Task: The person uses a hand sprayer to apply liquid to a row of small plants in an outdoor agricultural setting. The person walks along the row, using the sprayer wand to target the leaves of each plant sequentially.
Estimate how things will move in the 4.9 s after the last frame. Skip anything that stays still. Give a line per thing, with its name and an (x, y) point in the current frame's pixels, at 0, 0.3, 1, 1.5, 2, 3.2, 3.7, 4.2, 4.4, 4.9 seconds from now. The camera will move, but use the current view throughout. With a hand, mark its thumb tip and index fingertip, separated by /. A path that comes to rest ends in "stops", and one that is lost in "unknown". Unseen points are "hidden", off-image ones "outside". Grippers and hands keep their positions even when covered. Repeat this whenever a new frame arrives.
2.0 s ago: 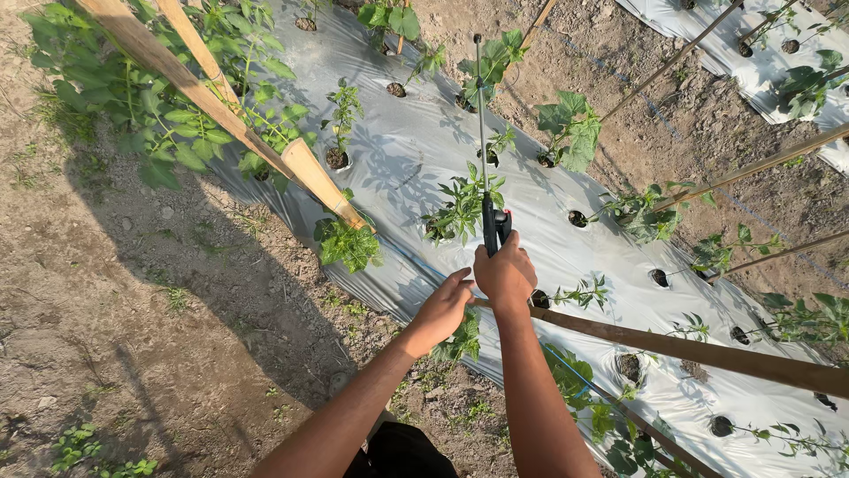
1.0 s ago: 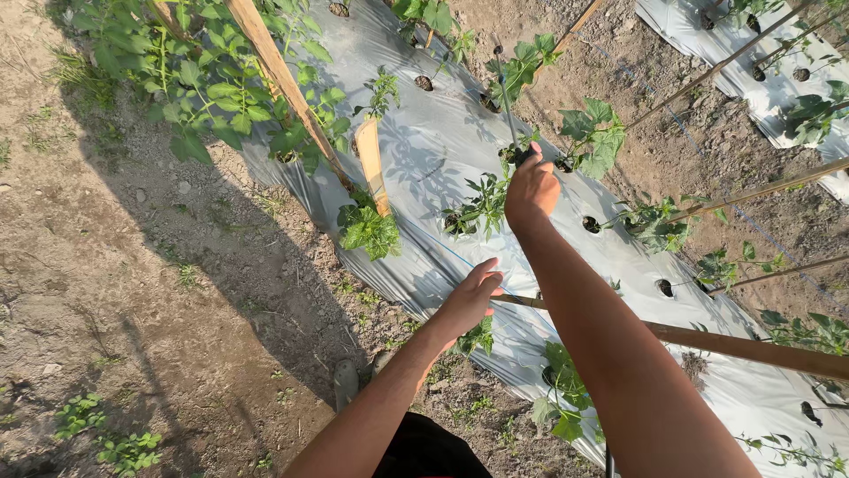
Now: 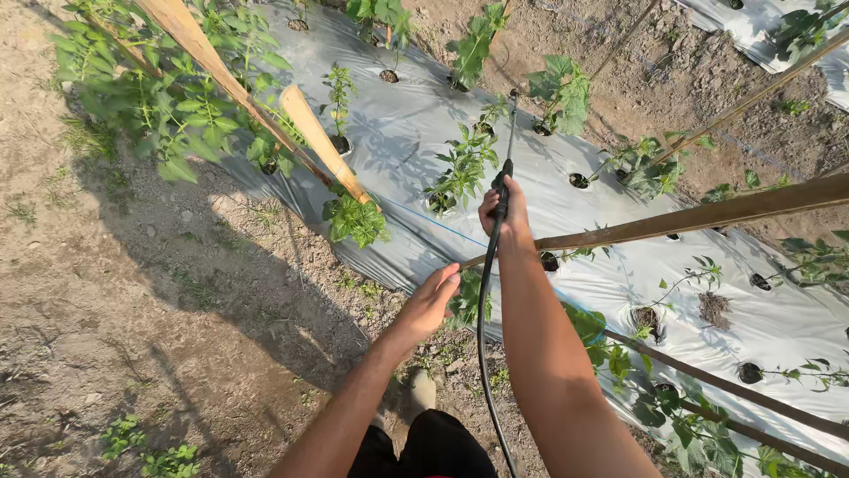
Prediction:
sprayer wand with black handle and hose: (507, 169) (490, 165) (459, 224) (508, 240) (551, 209) (571, 256) (568, 217) (564, 208) (564, 209) (547, 205)
left hand: (453, 280)/(454, 268) (424, 290)/(427, 277) (439, 306)/(423, 279) (515, 329)/(482, 273) (558, 271)/(523, 236) (582, 297)/(581, 297) (570, 257)/(571, 254) (566, 230)/(557, 248) (572, 241)/(558, 239) (547, 254)/(544, 220)
right hand: (507, 174)/(498, 189) (496, 178)/(470, 177) (448, 290)/(439, 285) (474, 315)/(471, 307) (531, 295)/(519, 285) (564, 308)/(577, 294) (558, 269)/(598, 249) (555, 237)/(538, 247) (562, 227)/(549, 231) (547, 229)/(530, 219)

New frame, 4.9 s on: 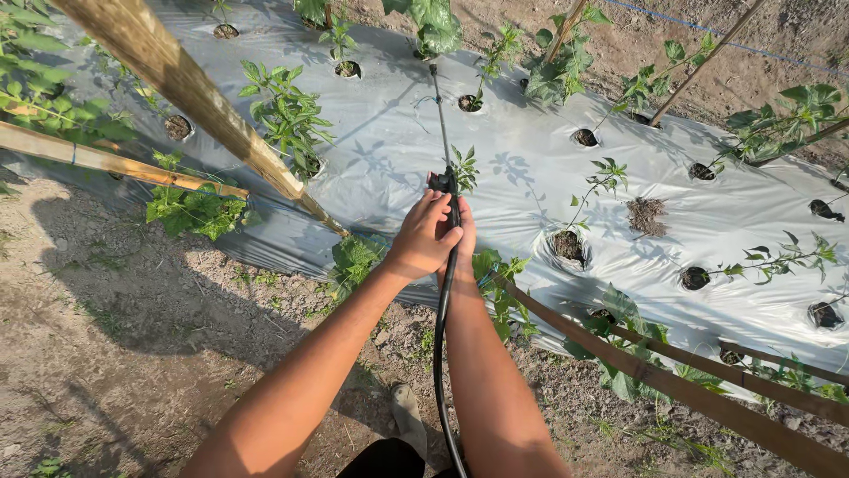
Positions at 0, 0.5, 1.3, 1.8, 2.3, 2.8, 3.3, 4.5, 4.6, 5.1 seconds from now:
sprayer wand with black handle and hose: (448, 175) (455, 180) (493, 226) (525, 318) (571, 425) (575, 448) (560, 426) (518, 424) (524, 419) (527, 430)
left hand: (457, 231)/(446, 194) (456, 230)/(445, 207) (498, 247)/(485, 253) (557, 355)/(518, 334) (604, 464)/(559, 436) (587, 440)/(584, 448) (581, 442)/(573, 419) (538, 448)/(513, 431) (543, 442)/(517, 425) (537, 448)/(512, 435)
right hand: (461, 200)/(436, 194) (470, 205)/(443, 203) (493, 306)/(469, 287) (545, 398)/(532, 387) outside outside outside/(610, 429) (551, 433)/(534, 450) (559, 431)/(537, 448) (555, 443)/(542, 470)

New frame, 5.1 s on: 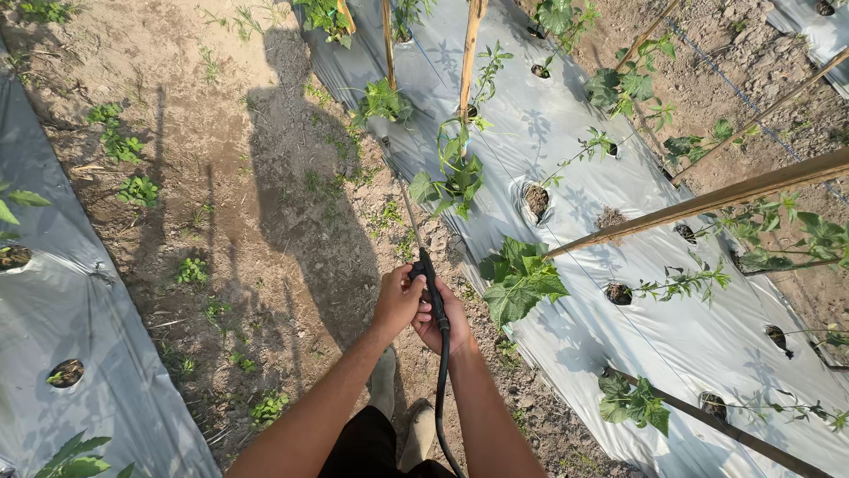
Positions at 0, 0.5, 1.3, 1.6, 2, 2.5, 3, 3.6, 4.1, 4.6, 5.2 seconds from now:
sprayer wand with black handle and hose: (424, 258) (432, 273) (476, 357) (472, 364) (472, 374) (475, 381) (468, 393) (464, 361) (471, 384) (496, 422) (531, 426)
left hand: (422, 277)/(411, 269) (444, 280)/(438, 280) (491, 367)/(482, 360) (472, 367)/(478, 356) (470, 362)/(483, 372) (476, 370)/(481, 370) (461, 372)/(472, 385) (467, 349)/(475, 354) (466, 370)/(479, 384) (486, 402)/(498, 418) (522, 414)/(534, 426)
right hand: (437, 278)/(412, 283) (434, 335)/(423, 331) (492, 403)/(478, 411) (483, 435)/(477, 416) (474, 443)/(491, 422) (475, 457)/(492, 435) (477, 458)/(492, 433) (472, 434)/(491, 388) (468, 466)/(483, 437) outside/(516, 476) outside

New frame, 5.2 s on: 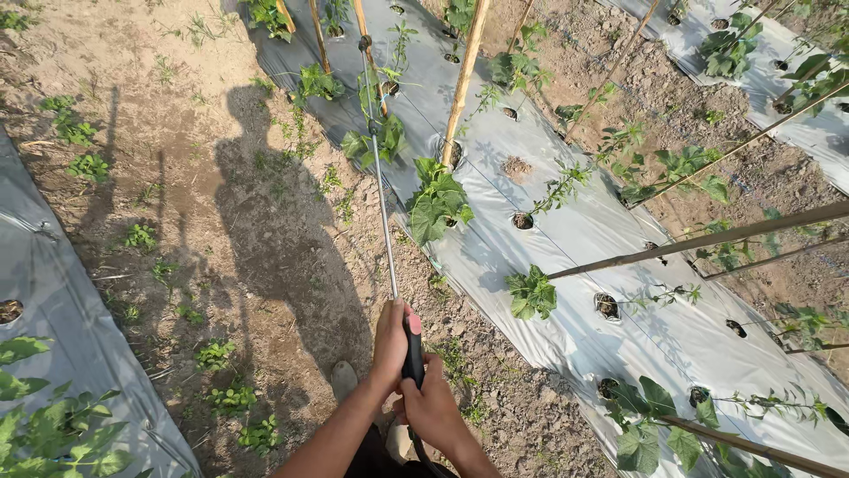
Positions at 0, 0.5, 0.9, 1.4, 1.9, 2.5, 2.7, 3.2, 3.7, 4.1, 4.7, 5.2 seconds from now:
sprayer wand with black handle and hose: (402, 309) (416, 235) (411, 165) (449, 102) (460, 75) (455, 97) (463, 99) (462, 108) (467, 89) (483, 82) (479, 111) (490, 112)
left hand: (396, 303)/(409, 315) (413, 232)/(423, 248) (416, 167)/(421, 178) (437, 140)/(439, 136) (454, 123)/(452, 112) (445, 129)/(451, 128) (443, 125)/(451, 126) (442, 138)/(452, 132) (450, 128)/(454, 117) (460, 128)/(461, 132) (451, 144)/(449, 137) (434, 170)/(446, 148)
right hand: (405, 378)/(415, 361) (411, 293)/(403, 300) (419, 195)/(402, 205) (456, 122)/(441, 128) (465, 95)/(451, 105) (456, 111)/(447, 126) (458, 116)/(454, 136) (459, 125)/(461, 146) (471, 112)/(457, 121) (483, 111)/(458, 108) (455, 139)/(452, 151) (479, 138)/(480, 134)

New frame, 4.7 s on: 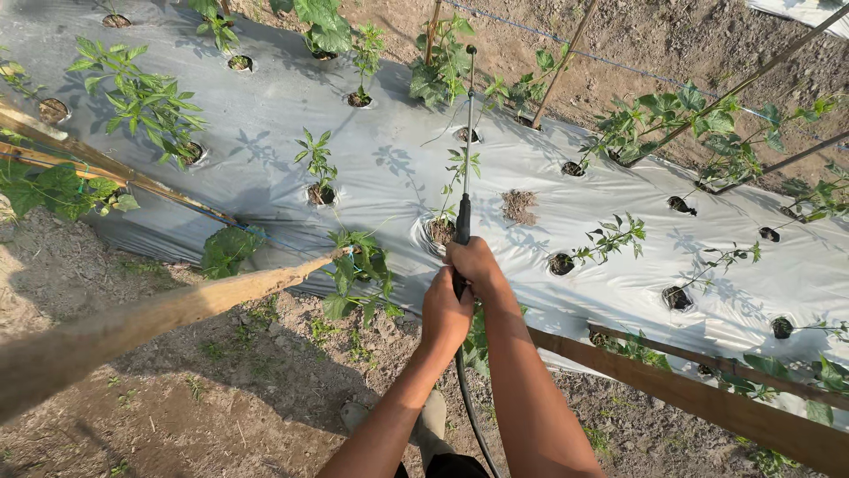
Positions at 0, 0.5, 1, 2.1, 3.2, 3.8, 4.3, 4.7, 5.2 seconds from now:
sprayer wand with black handle and hose: (464, 206) (476, 198) (484, 203) (500, 257) outside (677, 255) (641, 218) (638, 205) (656, 212)
left hand: (469, 286)/(458, 273) (477, 340)/(470, 297) (482, 316)/(472, 306) (509, 351)/(474, 320) outside/(805, 359) (698, 323)/(655, 293) (662, 334)/(648, 302) (666, 339)/(639, 299) (692, 331)/(653, 302)
right hand: (450, 249)/(450, 260) (467, 220)/(461, 209) (475, 227)/(464, 208) (496, 314)/(485, 310) (782, 378)/(752, 368) (659, 273)/(644, 281) (616, 232)/(605, 233) (609, 225)/(601, 233) (646, 243)/(632, 252)

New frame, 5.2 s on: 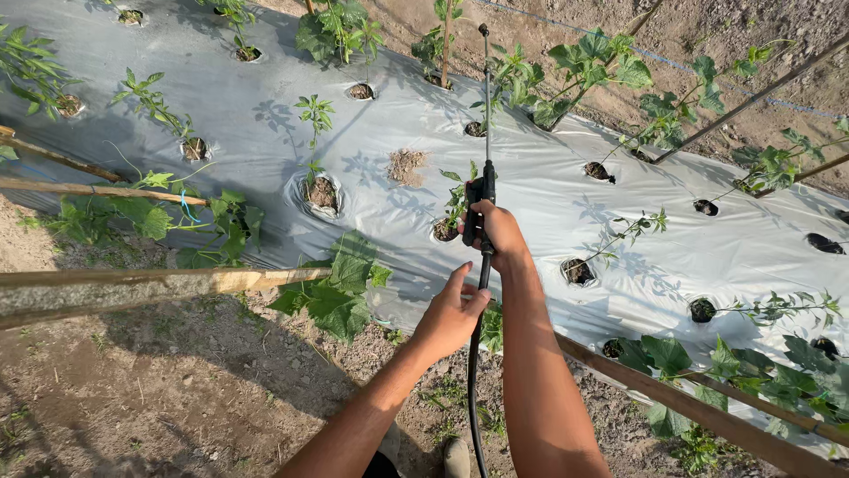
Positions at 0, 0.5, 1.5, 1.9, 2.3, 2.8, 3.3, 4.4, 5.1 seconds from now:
sprayer wand with black handle and hose: (488, 173) (480, 234) (609, 397) (635, 463) outside (491, 466) (449, 455) (481, 460) outside
left hand: (487, 296)/(469, 266) (479, 300)/(454, 287) (642, 445)/(609, 410) outside/(616, 469) outside/(560, 457) outside/(513, 453) (467, 469)/(452, 448) (490, 477)/(449, 461) outside
right hand: (477, 206)/(466, 216) (474, 268)/(466, 277) (655, 470)/(646, 467) outside outside outside outside outside outside

